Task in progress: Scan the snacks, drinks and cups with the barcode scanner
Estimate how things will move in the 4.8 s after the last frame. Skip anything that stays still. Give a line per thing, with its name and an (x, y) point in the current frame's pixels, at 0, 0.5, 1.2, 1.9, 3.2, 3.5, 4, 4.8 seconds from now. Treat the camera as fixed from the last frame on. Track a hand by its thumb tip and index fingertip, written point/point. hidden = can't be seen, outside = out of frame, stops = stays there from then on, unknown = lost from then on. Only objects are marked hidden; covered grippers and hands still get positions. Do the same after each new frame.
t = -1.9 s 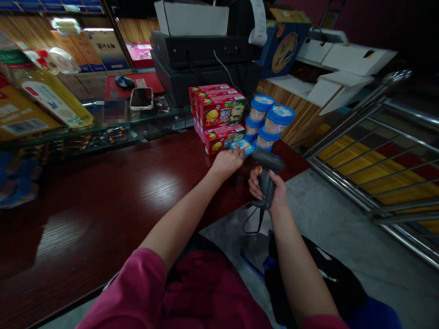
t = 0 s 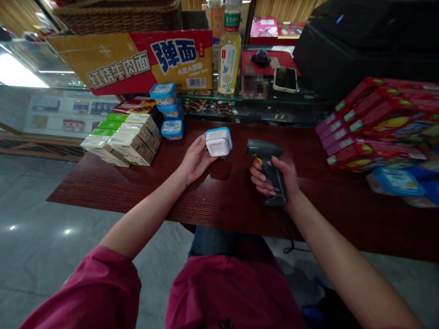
black barcode scanner: (269, 168) (269, 169) outside outside (266, 167) (269, 170) (269, 171) (282, 179)
small blue-lidded snack tub: (219, 142) (218, 143) (346, 175) (367, 174) (362, 177) stops
small blue-lidded snack tub: (172, 130) (172, 130) (172, 130) (172, 130) (196, 134) (214, 143) (213, 148) (215, 150)
left hand: (208, 135)/(214, 136) (208, 134)/(212, 138) (348, 189)/(358, 182) (377, 196)/(387, 183) (187, 127)/(189, 129) (202, 136)/(207, 136) (200, 139)/(210, 138) (204, 142)/(214, 140)
right hand: (273, 158)/(261, 169) (270, 157)/(259, 168) outside/(417, 226) outside/(433, 233) (263, 158)/(256, 165) (268, 160)/(258, 169) (268, 161)/(258, 172) (283, 167)/(272, 178)

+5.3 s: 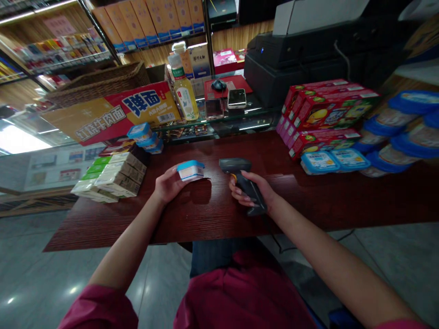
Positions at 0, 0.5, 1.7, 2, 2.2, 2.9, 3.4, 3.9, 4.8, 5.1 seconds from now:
black barcode scanner: (243, 182) (332, 190) (418, 204) (347, 190) (279, 184) (232, 171) (231, 168) (232, 171) (319, 191) (382, 196)
small blue-lidded snack tub: (191, 171) (280, 156) (358, 149) stops
small blue-lidded snack tub: (140, 133) (140, 133) (140, 133) (140, 133) (140, 133) (141, 133) (184, 147) (199, 157) (241, 157) (316, 153)
left hand: (175, 168)/(186, 163) (282, 167)/(285, 152) (361, 159)/(368, 151) (278, 172)/(293, 165) (206, 164)/(215, 153) (151, 135)/(137, 128) (174, 146)/(178, 143) (191, 155)/(197, 153) (246, 166)/(239, 151) (314, 169)/(320, 148)
right hand: (238, 172)/(233, 183) (340, 183)/(322, 190) outside/(408, 200) (354, 187)/(338, 190) (274, 178)/(268, 182) (229, 162)/(225, 170) (229, 160)/(226, 169) (230, 164)/(225, 174) (318, 189)/(303, 192) (399, 192)/(369, 193)

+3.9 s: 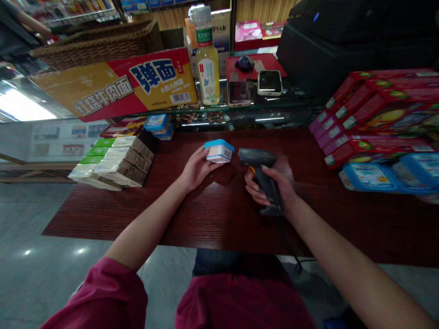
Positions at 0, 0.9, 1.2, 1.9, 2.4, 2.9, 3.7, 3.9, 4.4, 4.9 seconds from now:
black barcode scanner: (263, 177) (384, 222) outside outside (435, 236) (286, 181) (268, 170) (263, 172) (280, 174) outside
small blue-lidded snack tub: (219, 152) (274, 159) (385, 170) (402, 170) (390, 170) stops
small blue-lidded snack tub: (158, 123) (158, 123) (158, 123) (158, 123) (158, 123) (161, 125) (218, 151) (217, 150) (219, 149) (396, 150)
left hand: (210, 149)/(216, 146) (278, 172)/(271, 152) (371, 188)/(389, 163) (383, 186)/(401, 172) (290, 164)/(308, 146) (170, 132)/(160, 116) (210, 149)/(212, 143) (209, 148)/(211, 143) (211, 147)/(211, 142) (367, 158)/(375, 141)
right hand: (262, 168)/(253, 179) (386, 221)/(355, 217) outside outside outside/(404, 227) (287, 169)/(277, 181) (264, 160)/(257, 171) (259, 163)/(253, 174) (277, 163)/(266, 173) outside/(421, 233)

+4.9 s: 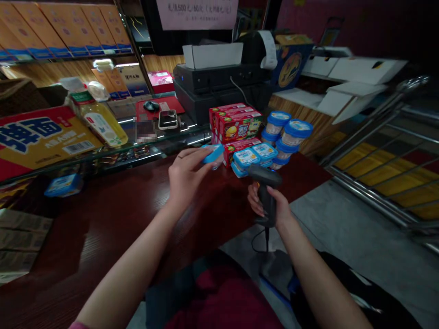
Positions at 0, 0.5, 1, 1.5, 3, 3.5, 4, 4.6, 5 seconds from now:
black barcode scanner: (265, 192) (288, 192) (288, 191) (282, 190) (225, 189) hidden hidden (165, 193) (169, 194)
small blue-lidded snack tub: (213, 155) (269, 143) stops
small blue-lidded snack tub: (64, 186) (64, 186) (64, 186) (64, 186) (76, 184) (95, 186) (117, 187) (118, 191) (120, 192)
left hand: (213, 161)/(213, 151) (272, 152)/(273, 139) (267, 153)/(270, 143) (264, 149)/(268, 142) (85, 187)/(78, 179) (94, 188)/(94, 181) (103, 186)/(114, 184) (110, 189)/(121, 181) (114, 189)/(122, 185)
right hand: (268, 188)/(259, 193) (294, 185)/(283, 189) (296, 184)/(284, 189) (288, 183)/(278, 188) (221, 185)/(216, 193) unknown

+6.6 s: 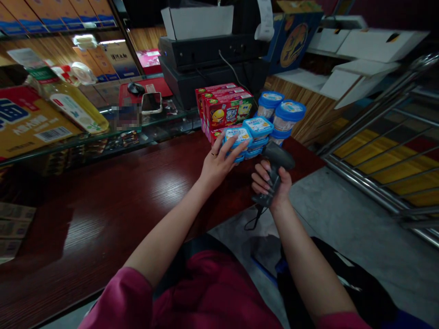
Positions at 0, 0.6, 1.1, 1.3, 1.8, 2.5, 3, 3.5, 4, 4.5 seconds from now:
black barcode scanner: (273, 171) (207, 193) (119, 217) (119, 214) (122, 215) (140, 207) (143, 204) (164, 188) (199, 177) (199, 171)
small white drink carton: outside outside outside outside (5, 249) (104, 191) (94, 192) (104, 195) (165, 155) (194, 125)
left hand: (239, 163)/(245, 146) (159, 185)/(163, 169) outside outside (2, 247)/outside (80, 186)/(93, 177) (86, 190)/(75, 180) (110, 203)/(101, 186) (169, 163)/(157, 156) (196, 133)/(187, 128)
right hand: (280, 169)/(271, 170) (207, 196)/(204, 198) (110, 211)/(108, 222) (111, 209)/(109, 220) (111, 211)/(111, 220) (132, 203)/(135, 216) (129, 202)/(141, 211) (155, 183)/(158, 193) (194, 170)/(192, 181) (193, 165)/(191, 177)

